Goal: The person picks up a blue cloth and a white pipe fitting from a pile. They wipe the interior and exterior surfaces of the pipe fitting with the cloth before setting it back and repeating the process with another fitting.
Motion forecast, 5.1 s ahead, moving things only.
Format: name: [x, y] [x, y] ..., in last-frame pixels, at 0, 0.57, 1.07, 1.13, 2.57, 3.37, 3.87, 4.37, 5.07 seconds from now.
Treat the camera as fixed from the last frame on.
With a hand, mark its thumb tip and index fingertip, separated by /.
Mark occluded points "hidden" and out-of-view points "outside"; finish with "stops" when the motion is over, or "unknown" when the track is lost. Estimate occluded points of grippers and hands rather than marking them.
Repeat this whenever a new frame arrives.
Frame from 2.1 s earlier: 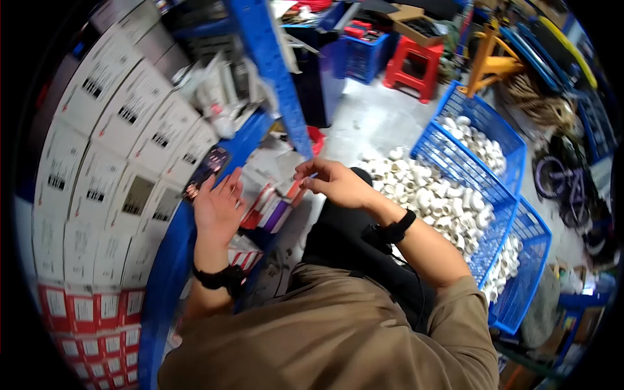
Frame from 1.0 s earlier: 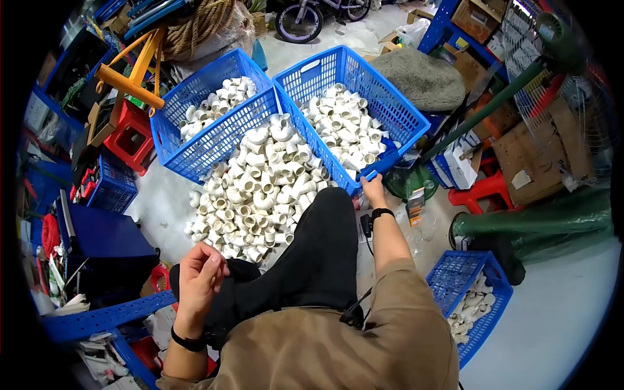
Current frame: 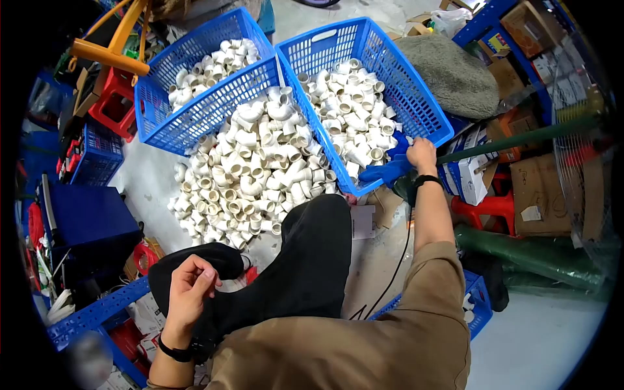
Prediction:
blue cloth: [383, 173] [383, 173] [383, 173] [383, 173] [383, 173] [383, 173] [392, 171] [259, 226] [207, 259]
dark blue cloth: [399, 146] [399, 146] [397, 148] [396, 146] [400, 145] [427, 148] stops
left hand: [210, 265]/[212, 272] [232, 214]/[234, 222] [240, 210]/[241, 216] [241, 211]/[242, 216] [258, 204]/[259, 211] [254, 248]/[256, 249] [249, 267]/[250, 264] [234, 244]/[229, 223] [181, 225]/[173, 204]
right hand: [414, 145]/[415, 139] [401, 150]/[402, 148] [406, 146]/[407, 145] [403, 141]/[404, 140] [405, 143]/[407, 141] [419, 165]/[435, 157] [405, 161]/[412, 162] [245, 235]/[233, 203] [198, 262]/[189, 218]

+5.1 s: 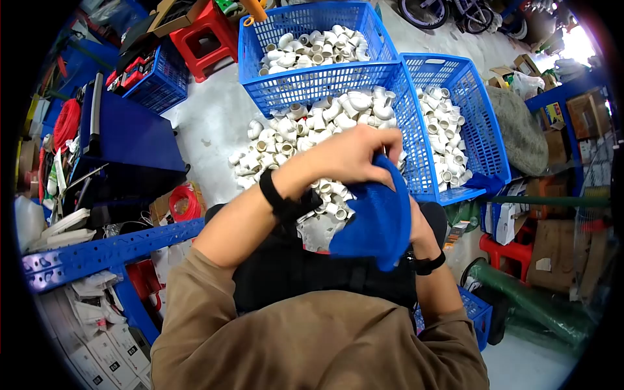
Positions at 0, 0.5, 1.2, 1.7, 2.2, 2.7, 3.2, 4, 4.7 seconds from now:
blue cloth: [375, 219] [442, 204] [428, 204] [399, 191] [382, 223] [376, 210] [398, 212] [400, 251] [377, 234]
white elbow pipe fitting: hidden hidden [326, 145] [382, 161] [394, 191] [395, 213] [395, 239] [396, 245] [303, 170]
left hand: [386, 180]/[389, 159] [320, 149]/[316, 144] [333, 142]/[321, 147] [363, 160]/[369, 153] [382, 183]/[385, 176] [373, 216]/[382, 195] [384, 227]/[391, 218] [384, 231]/[390, 225] [301, 168]/[307, 177]
right hand: [379, 219]/[376, 176] [416, 209]/[423, 185] [406, 205]/[407, 179] [399, 174]/[395, 168] [383, 218]/[381, 200] [389, 286]/[385, 251] [443, 253]/[427, 219] [463, 254]/[421, 213] [389, 223]/[380, 216]

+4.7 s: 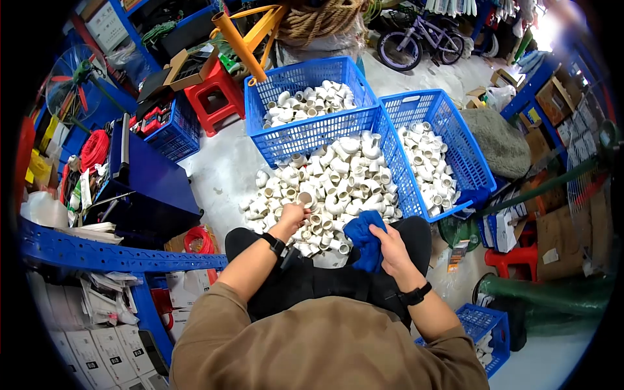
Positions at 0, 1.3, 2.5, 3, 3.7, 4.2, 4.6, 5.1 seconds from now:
blue cloth: [366, 239] [385, 226] [376, 250] [383, 245] [387, 229] [391, 225] [382, 235] [375, 234]
white U-bend pipe fitting: hidden [308, 181] [351, 225] [366, 224] [383, 207] [382, 200] [376, 205] [368, 211]
left hand: [302, 199]/[307, 206] [310, 186]/[312, 183] [360, 238]/[358, 215] [366, 216]/[365, 209] [375, 222]/[369, 208] [378, 234]/[372, 204] [369, 243]/[366, 217] [363, 235]/[360, 207]
right hand: [371, 223]/[363, 220] [402, 243]/[390, 228] [361, 246]/[371, 215] [398, 225]/[390, 208] [418, 203]/[385, 195] [370, 220]/[390, 198] [385, 217]/[387, 212] [376, 217]/[374, 213]

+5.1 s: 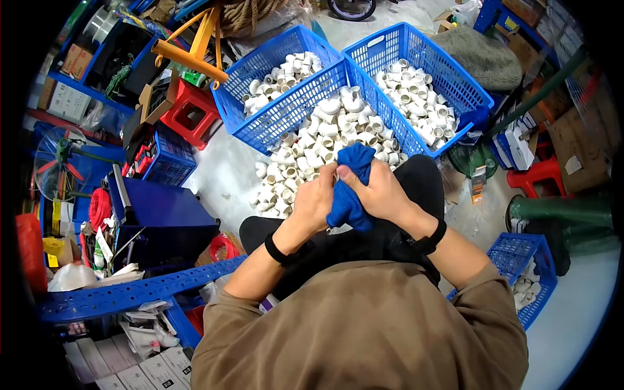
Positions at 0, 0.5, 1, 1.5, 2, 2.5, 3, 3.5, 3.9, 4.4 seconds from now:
blue cloth: [351, 185] [388, 176] [359, 177] [356, 188] [369, 167] [358, 191] [362, 147] [361, 149] [368, 186] [354, 152]
white U-bend pipe fitting: [339, 163] [334, 172] [342, 179] [331, 164] [348, 178] [336, 155] [337, 163] [332, 154] [341, 179] [306, 150]
left hand: [348, 190]/[334, 162] [321, 167]/[308, 158] [336, 168]/[328, 167] [291, 159]/[314, 143] [344, 173]/[335, 154] [303, 156]/[309, 140] [323, 149]/[337, 154] [318, 147]/[351, 142] [321, 188]/[338, 166] [285, 162]/[316, 138]
right hand: [341, 167]/[346, 163] [381, 175]/[384, 163] [376, 164]/[360, 148] [376, 161]/[339, 155] [362, 157]/[376, 140] [357, 164]/[367, 148] [355, 175]/[359, 160] [366, 161]/[386, 138] [374, 171]/[364, 161] [391, 144]/[376, 131]

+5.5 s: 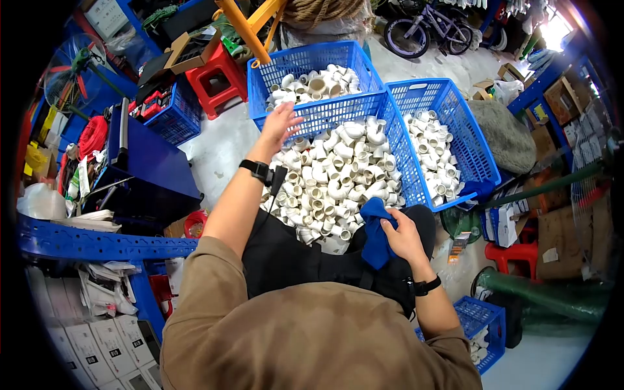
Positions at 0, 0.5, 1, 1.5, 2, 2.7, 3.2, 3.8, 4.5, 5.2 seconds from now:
blue cloth: [376, 232] [364, 224] [352, 220] [367, 202] [365, 173] [384, 211] [381, 210] [396, 198] [381, 200] [372, 209]
white curved pipe fitting: hidden hidden [288, 148] [286, 147] [277, 126] [368, 185] [367, 197] [373, 189] [369, 187] [353, 200]
left hand: [291, 99]/[293, 102] [276, 150]/[272, 150] [294, 154]/[297, 150] [288, 154]/[287, 151] [267, 126]/[261, 128] [374, 212]/[361, 192] [361, 216]/[360, 196] [347, 183]/[373, 187] [366, 194]/[363, 171] [346, 198]/[349, 197]
right hand: [382, 220]/[384, 212] [372, 214]/[374, 210] [363, 223]/[371, 205] [387, 192]/[386, 201] [384, 188]/[380, 171] [384, 194]/[381, 181] [401, 180]/[372, 184] [419, 188]/[391, 174] [371, 201]/[375, 185] [370, 208]/[374, 204]

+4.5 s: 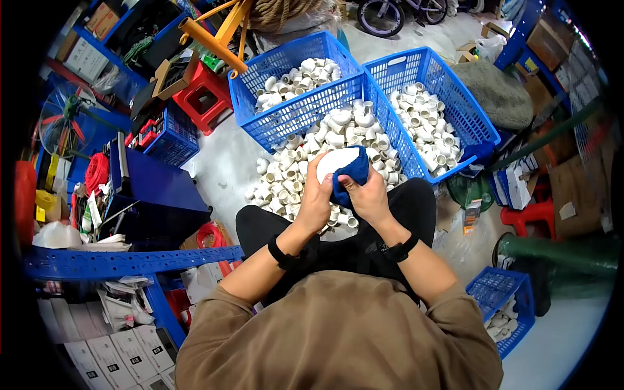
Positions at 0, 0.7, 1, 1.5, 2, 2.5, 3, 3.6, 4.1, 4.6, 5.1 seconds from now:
blue cloth: [351, 175] [357, 188] [375, 183] [357, 190] [317, 197] [298, 204] [293, 177] [284, 199] [337, 196] [342, 192] [346, 208]
white curved pipe fitting: [336, 164] [337, 183] [300, 142] hidden hidden hidden hidden hidden hidden hidden hidden
white tee pipe fitting: hidden hidden hidden hidden [252, 210] [267, 194] [244, 163] [280, 222] [323, 200] [337, 216] [334, 204]
left hand: [331, 171]/[328, 150] [331, 182]/[335, 181] [287, 138]/[298, 143] [245, 126]/[250, 131] [247, 205]/[242, 204] [264, 195]/[264, 199] [238, 172]/[232, 162] [297, 211]/[286, 184] [321, 190]/[317, 166] [332, 183]/[331, 165] [314, 160]/[328, 160]
right hand: [337, 177]/[345, 162] [355, 188]/[359, 183] [374, 178]/[375, 173] [355, 188]/[354, 177] [319, 205]/[317, 193] [298, 205]/[301, 203] [292, 167]/[305, 160] [286, 211]/[290, 180] [333, 202]/[337, 190] [338, 192]/[335, 174] [340, 203]/[337, 183]

